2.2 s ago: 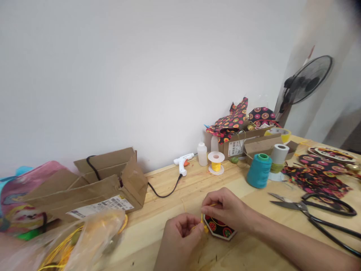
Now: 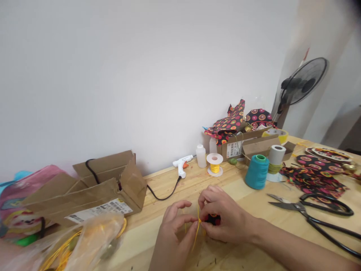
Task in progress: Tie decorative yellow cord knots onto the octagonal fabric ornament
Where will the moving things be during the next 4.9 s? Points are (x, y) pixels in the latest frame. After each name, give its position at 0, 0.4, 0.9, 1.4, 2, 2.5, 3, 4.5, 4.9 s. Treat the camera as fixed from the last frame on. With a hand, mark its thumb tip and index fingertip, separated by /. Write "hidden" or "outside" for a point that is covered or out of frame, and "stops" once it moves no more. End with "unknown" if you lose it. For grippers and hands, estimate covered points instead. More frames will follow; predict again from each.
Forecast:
left hand: (193, 222)/(199, 223) (192, 225)/(200, 229) (193, 217)/(197, 220) (192, 223)/(199, 226) (194, 225)/(198, 227) (197, 220)/(199, 221) (200, 223)/(200, 222) (156, 201)/(152, 192) (200, 221)/(200, 220)

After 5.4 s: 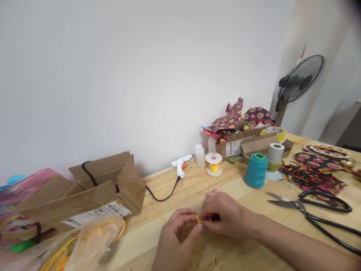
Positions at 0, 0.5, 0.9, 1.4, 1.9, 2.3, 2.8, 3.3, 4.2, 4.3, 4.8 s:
octagonal patterned fabric ornament: (216, 218) (217, 217) (217, 218) (217, 217) (226, 224) (222, 222) (224, 224) (223, 224) (215, 219) (215, 218) (221, 226)
yellow knotting cord: (198, 220) (199, 222) (200, 224) (200, 222) (207, 225) (204, 222) (204, 221) (206, 226) (202, 232) (202, 232) (203, 228)
left hand: (199, 224)/(202, 225) (193, 225)/(195, 231) (199, 224)/(201, 228) (199, 222)/(203, 229) (206, 224)/(208, 228) (204, 219)/(205, 223) (208, 221)/(205, 225) (207, 223)/(206, 228) (200, 229)/(205, 237) (200, 231)/(205, 239) (203, 225)/(206, 227)
right hand: (204, 222)/(203, 225) (205, 222)/(205, 223) (205, 225)/(204, 227) (204, 224)/(204, 228) (199, 217)/(197, 210) (199, 211)/(201, 209) (199, 207)/(202, 206) (199, 212)/(201, 210) (207, 226)/(202, 228) stops

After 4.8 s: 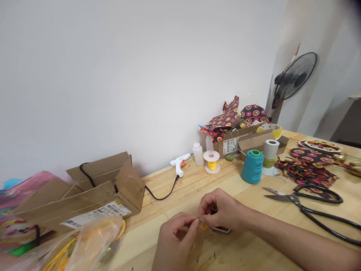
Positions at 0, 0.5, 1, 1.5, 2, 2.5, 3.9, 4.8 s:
octagonal patterned fabric ornament: (219, 221) (219, 221) (219, 221) (219, 220) (219, 220) (219, 220) (212, 206) (213, 205)
yellow knotting cord: (201, 224) (200, 223) (202, 223) (198, 219) (194, 218) (197, 221) (195, 216) (194, 214)
left hand: (201, 221)/(204, 223) (197, 218)/(199, 224) (195, 216)/(195, 215) (196, 215)/(195, 217) (179, 207)/(179, 213) (169, 203)/(155, 187) (193, 214)/(194, 224) (191, 213)/(195, 222)
right hand: (205, 221)/(201, 222) (204, 220)/(200, 221) (205, 219)/(200, 220) (205, 218)/(200, 220) (207, 220)/(201, 221) (208, 223)/(203, 223) (207, 206)/(200, 210) (208, 205)/(200, 209)

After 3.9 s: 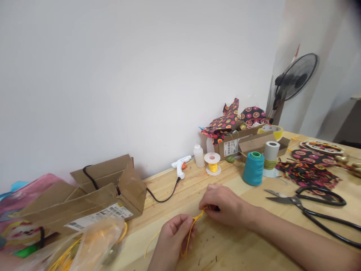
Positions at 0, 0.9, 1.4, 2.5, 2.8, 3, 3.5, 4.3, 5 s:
octagonal patterned fabric ornament: (214, 209) (214, 207) (215, 207) (215, 208) (215, 208) (219, 206) (221, 211) (221, 211) (197, 195)
yellow knotting cord: (196, 218) (196, 216) (195, 216) (196, 221) (197, 221) (198, 221) (205, 221) (199, 232) (195, 213)
left hand: (194, 216)/(196, 226) (193, 215)/(197, 224) (192, 215)/(198, 220) (196, 218)/(201, 225) (205, 224)/(204, 226) (209, 226)/(206, 229) (202, 228)/(200, 228) (189, 225)/(191, 231) (193, 210)/(194, 226)
right hand: (208, 208)/(202, 212) (209, 207)/(202, 211) (208, 206)/(204, 210) (204, 218)/(196, 218) (206, 221)/(200, 225) (206, 221)/(202, 224) (232, 167)/(235, 181) outside (193, 204)/(198, 213)

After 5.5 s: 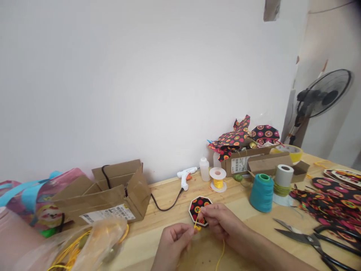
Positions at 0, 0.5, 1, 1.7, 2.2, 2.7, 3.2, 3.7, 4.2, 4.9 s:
left hand: (197, 226)/(198, 234) (198, 226)/(200, 232) (198, 230)/(200, 232) (196, 223)/(199, 238) (194, 224)/(195, 223) (193, 225)/(190, 215) (198, 229)/(195, 216) (194, 229)/(192, 218) (199, 233)/(201, 228) (198, 232)/(197, 230)
right hand: (201, 208)/(201, 219) (203, 205)/(202, 218) (199, 230)/(190, 228) (200, 227)/(194, 226) (201, 225)/(198, 232) (200, 224)/(198, 228) (200, 227)/(199, 231) (235, 216)/(242, 246) (198, 223)/(198, 224) (206, 201)/(212, 213)

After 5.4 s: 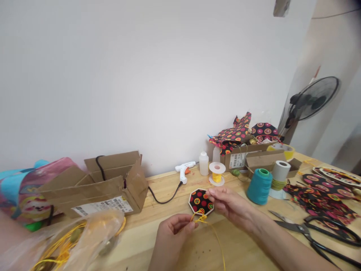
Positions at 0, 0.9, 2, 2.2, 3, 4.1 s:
right hand: (210, 190)/(209, 198) (233, 176)/(235, 183) (204, 232)/(207, 220) (207, 221)/(208, 222) (212, 193)/(216, 195) (198, 234)/(192, 220)

